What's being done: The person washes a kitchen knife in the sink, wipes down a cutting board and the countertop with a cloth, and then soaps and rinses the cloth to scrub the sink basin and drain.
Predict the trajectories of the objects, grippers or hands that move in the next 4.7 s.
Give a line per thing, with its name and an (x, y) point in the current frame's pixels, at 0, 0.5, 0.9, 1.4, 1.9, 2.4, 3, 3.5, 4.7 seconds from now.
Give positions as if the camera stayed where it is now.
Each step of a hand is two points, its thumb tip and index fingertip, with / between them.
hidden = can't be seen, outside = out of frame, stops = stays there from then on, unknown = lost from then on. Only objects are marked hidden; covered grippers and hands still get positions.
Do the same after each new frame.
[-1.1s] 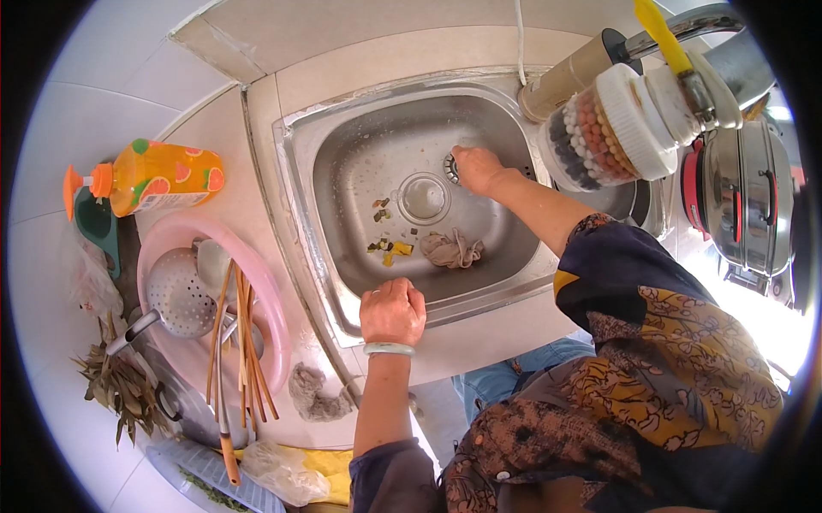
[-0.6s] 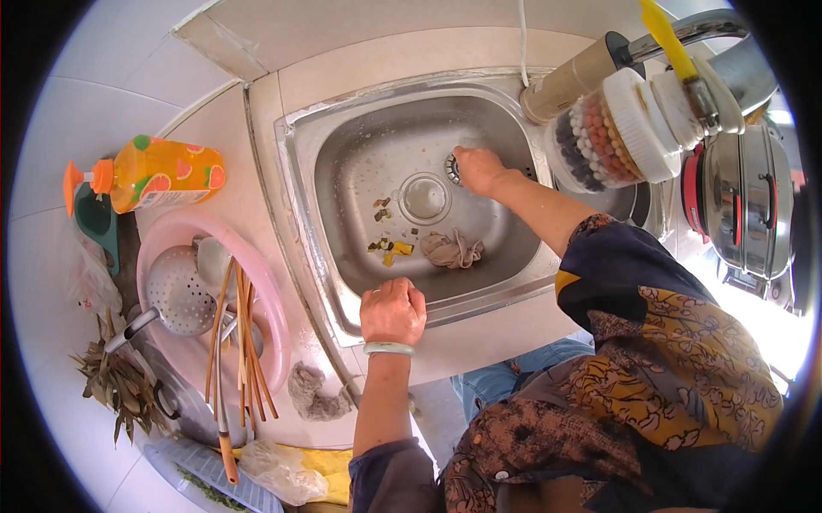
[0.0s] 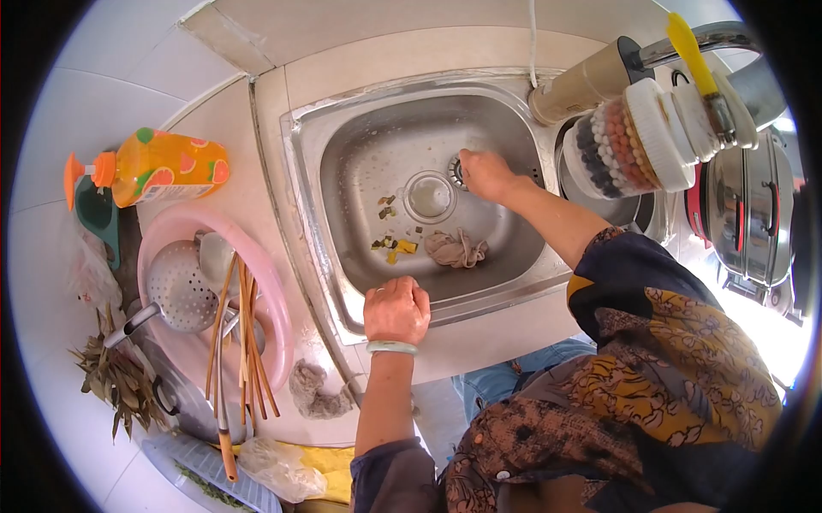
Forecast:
round metal sink strainer: (466, 171) (470, 166) (470, 166) (438, 196) (428, 199) (429, 200) (429, 198) (465, 151) (465, 152)
right hand: (469, 163)/(470, 158) (476, 165)/(474, 158) (477, 161)/(475, 154) (438, 197)/(439, 192) (431, 200)/(431, 192) (434, 199)/(429, 191) (430, 199)/(431, 196) (469, 151)/(468, 140) (458, 227)/(436, 209)

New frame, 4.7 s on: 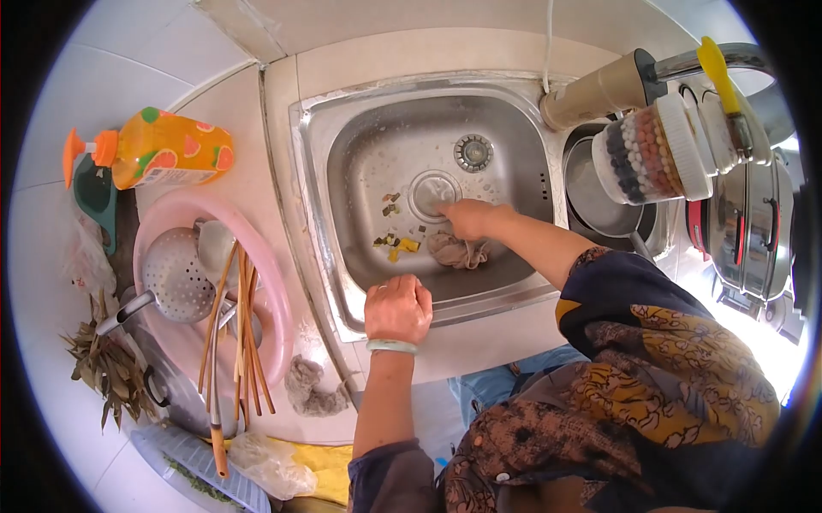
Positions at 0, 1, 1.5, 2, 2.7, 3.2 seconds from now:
right hand: (462, 228)/(440, 208) (443, 198)/(436, 187) (430, 199)/(430, 192) (416, 210)/(412, 215) (460, 210)/(440, 188) (444, 213)/(430, 191)

